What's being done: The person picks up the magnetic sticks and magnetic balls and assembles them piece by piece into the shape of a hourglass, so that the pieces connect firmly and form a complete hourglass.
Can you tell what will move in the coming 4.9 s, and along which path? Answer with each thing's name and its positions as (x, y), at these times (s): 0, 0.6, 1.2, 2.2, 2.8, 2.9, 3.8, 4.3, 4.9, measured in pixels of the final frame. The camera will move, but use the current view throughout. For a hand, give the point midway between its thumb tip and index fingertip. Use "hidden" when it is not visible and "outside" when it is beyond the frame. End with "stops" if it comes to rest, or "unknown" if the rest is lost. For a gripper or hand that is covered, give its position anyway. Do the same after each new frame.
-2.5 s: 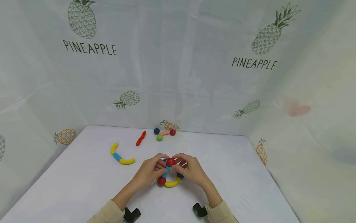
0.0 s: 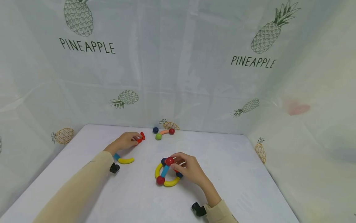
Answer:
ring-based magnetic toy pyramid: (169, 173) (169, 173) (170, 172) (173, 168) (173, 168) (173, 168) (174, 168) stops
short red magnetic stick: (140, 141) (142, 143) (157, 142) (173, 147) (175, 148) (175, 148) (178, 149) stops
left hand: (139, 142) (142, 144) (157, 142) (173, 148) (174, 150) (175, 149) (177, 149) (174, 147) (159, 136)
right hand: (171, 164) (171, 163) (173, 162) (176, 158) (176, 158) (176, 158) (178, 155) stops

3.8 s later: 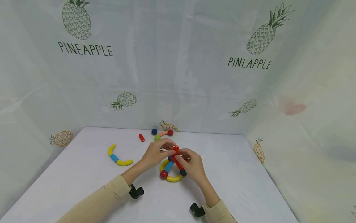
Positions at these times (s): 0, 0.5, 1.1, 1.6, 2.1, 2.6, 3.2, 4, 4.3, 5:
green magnetic ball: (157, 138) (157, 138) (157, 138) (157, 139) (150, 144) (148, 147) (151, 144) (169, 141) (173, 142) (177, 143)
red magnetic ball: (170, 133) (170, 133) (170, 133) (170, 133) (162, 137) stops
curved peach magnetic stick: (163, 133) (163, 133) (163, 133) (162, 134) (155, 138) (154, 140) (155, 140) hidden hidden hidden
left hand: (175, 150) (172, 148) (158, 138) (158, 141) (151, 147) (149, 151) (152, 147) (169, 143) (173, 145) (177, 145)

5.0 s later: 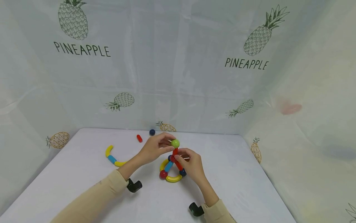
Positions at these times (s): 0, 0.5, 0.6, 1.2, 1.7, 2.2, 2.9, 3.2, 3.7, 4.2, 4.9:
short red magnetic stick: (139, 138) (139, 138) (139, 138) (139, 138) hidden hidden (139, 138) (139, 139) (138, 142) (140, 142) (156, 143)
green magnetic ball: (175, 144) (176, 144) (175, 144) (176, 143) (179, 143) (183, 142) stops
left hand: (175, 146) (174, 146) (175, 146) (168, 143) (149, 138) (144, 137) (140, 138) (139, 141) (138, 145) (140, 144) (157, 143)
right hand: (176, 156) (178, 151) (179, 148) (177, 146) (181, 145) (185, 144) stops

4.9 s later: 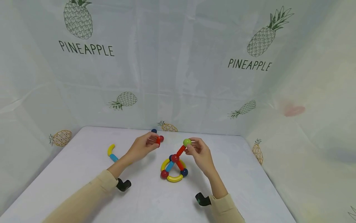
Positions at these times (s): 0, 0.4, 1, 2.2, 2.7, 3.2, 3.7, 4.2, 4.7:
short red magnetic stick: (158, 142) (170, 146) (177, 149) stops
red magnetic ball: (161, 139) (161, 139) (161, 139) (161, 139) (161, 139) (161, 138) (156, 145) stops
left hand: (159, 143) (170, 148) (177, 152) (175, 151) (162, 140) (162, 141) (158, 147) stops

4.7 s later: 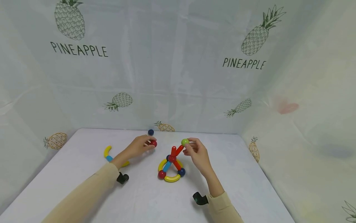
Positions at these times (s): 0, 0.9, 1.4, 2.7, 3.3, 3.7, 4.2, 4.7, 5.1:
red magnetic ball: (154, 144) (167, 142) (172, 143) stops
left hand: (155, 145) (168, 144) (172, 145) (173, 145) (173, 146) (173, 146) (157, 141) (145, 146) (143, 152)

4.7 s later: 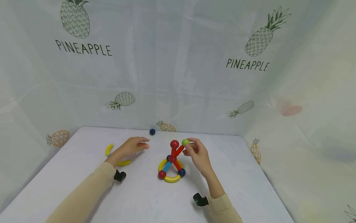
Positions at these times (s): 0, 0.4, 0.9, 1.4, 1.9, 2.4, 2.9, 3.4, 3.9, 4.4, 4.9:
red magnetic ball: (175, 144) (175, 144) (175, 144) (175, 144) (175, 144) (175, 144) (171, 146) (166, 146) stops
curved peach magnetic stick: (145, 146) (144, 148) (148, 142) (163, 131) (171, 131) (172, 131) (174, 135) (173, 137) stops
left hand: (147, 146) (145, 151) (151, 142) (165, 130) (173, 129) (175, 131) (175, 134) (175, 136) stops

